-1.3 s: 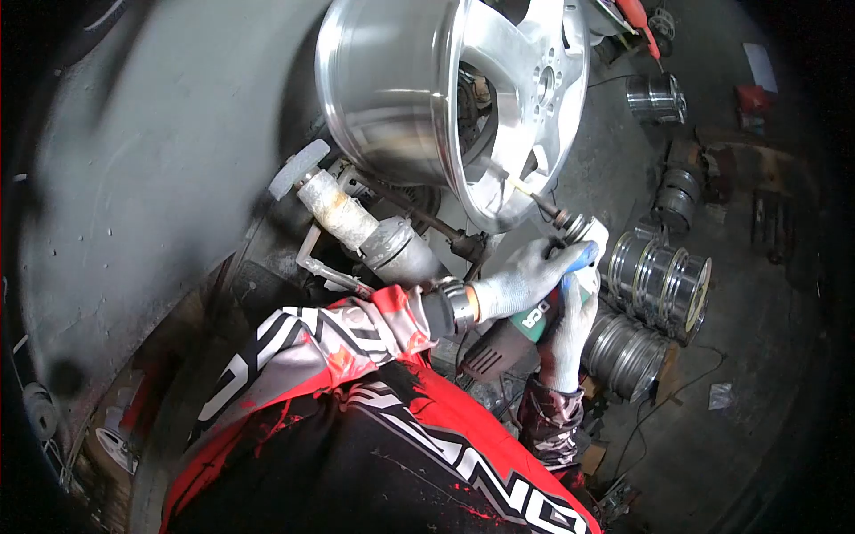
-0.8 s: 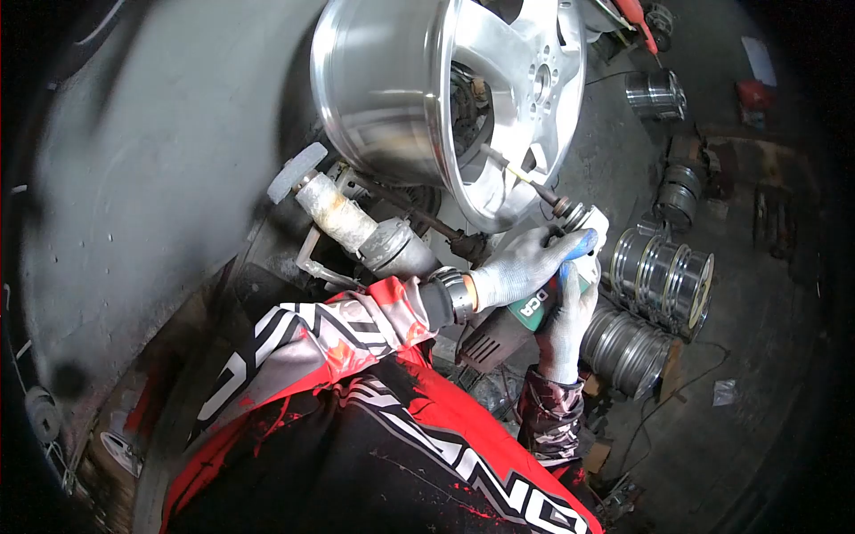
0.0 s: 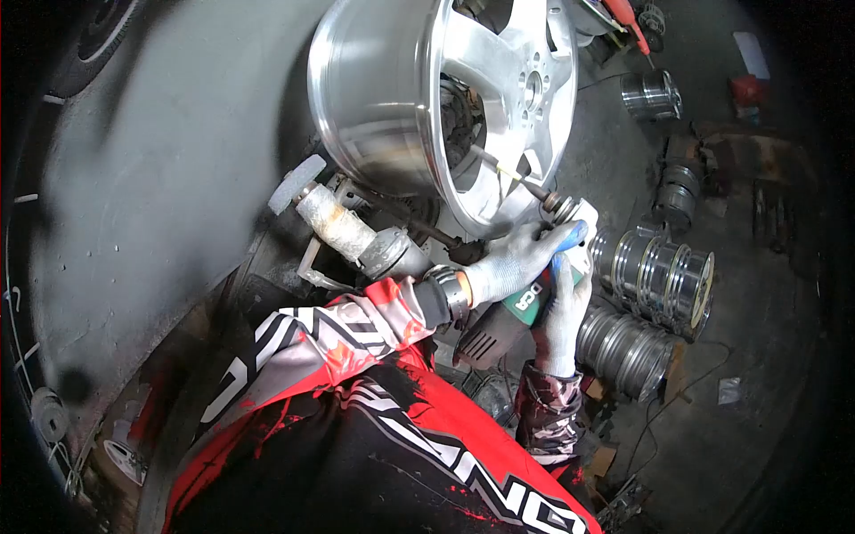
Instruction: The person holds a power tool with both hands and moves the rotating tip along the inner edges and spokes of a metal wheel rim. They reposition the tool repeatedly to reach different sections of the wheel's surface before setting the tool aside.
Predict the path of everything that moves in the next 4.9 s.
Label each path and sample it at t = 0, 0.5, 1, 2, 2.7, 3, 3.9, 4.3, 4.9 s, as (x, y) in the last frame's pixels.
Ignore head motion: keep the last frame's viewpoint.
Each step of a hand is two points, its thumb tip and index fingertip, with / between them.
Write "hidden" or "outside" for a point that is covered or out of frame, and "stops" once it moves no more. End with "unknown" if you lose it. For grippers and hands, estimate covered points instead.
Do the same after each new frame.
green DCA angle grinder with sanding tip: (538, 280) (541, 289) (540, 291) (564, 275) (578, 270) (575, 293) (582, 263) (572, 302) (582, 257)
left hand: (570, 229)/(567, 234) (577, 238)/(565, 248) (574, 240)/(564, 252) (591, 220)/(585, 232) (597, 227)/(594, 221) (597, 262)/(592, 242) (601, 211)/(602, 217) (593, 264)/(580, 249) (609, 222)/(592, 215)
right hand: (556, 256)/(572, 235) (557, 265)/(573, 244) (556, 268)/(570, 249) (592, 244)/(582, 229) (594, 246)/(588, 226) (588, 267)/(588, 244) (599, 233)/(598, 215) (592, 281)/(586, 254) (603, 233)/(590, 214)

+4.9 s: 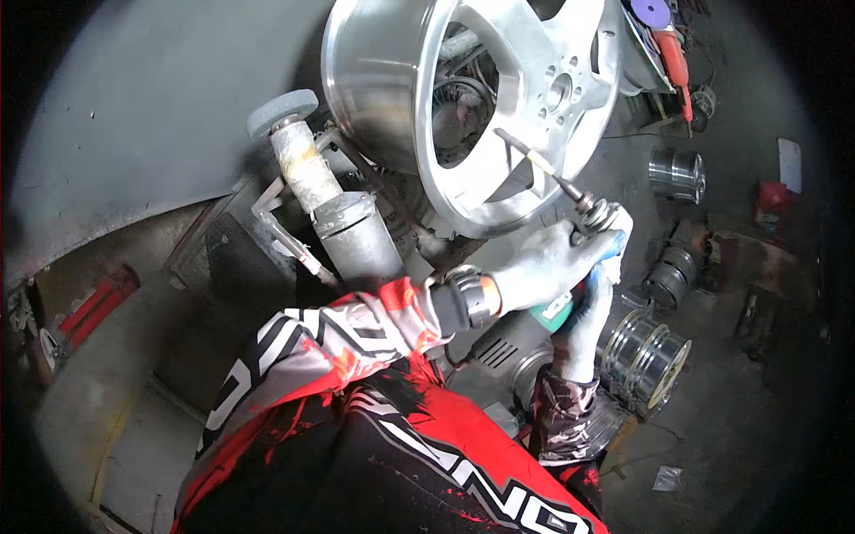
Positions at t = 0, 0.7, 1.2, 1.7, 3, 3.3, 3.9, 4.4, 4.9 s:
green DCA angle grinder with sanding tip: (565, 287) (572, 276) (549, 303) (557, 274) (487, 334) (492, 342) (527, 308) (541, 306) (548, 299)
left hand: (609, 250)/(590, 242) (612, 246)/(598, 232) (554, 271)/(561, 247) (601, 251)/(569, 228) (513, 311)/(514, 282) (523, 318)/(526, 283) (551, 282)/(544, 259) (552, 281)/(557, 255) (555, 268)/(552, 240)
right hand: (597, 266)/(587, 244) (599, 258)/(598, 233) (564, 286)/(574, 248) (589, 249)/(575, 218) (492, 323)/(511, 289) (500, 331)/(516, 298) (553, 287)/(537, 263) (553, 290)/(559, 255) (555, 286)/(570, 247)

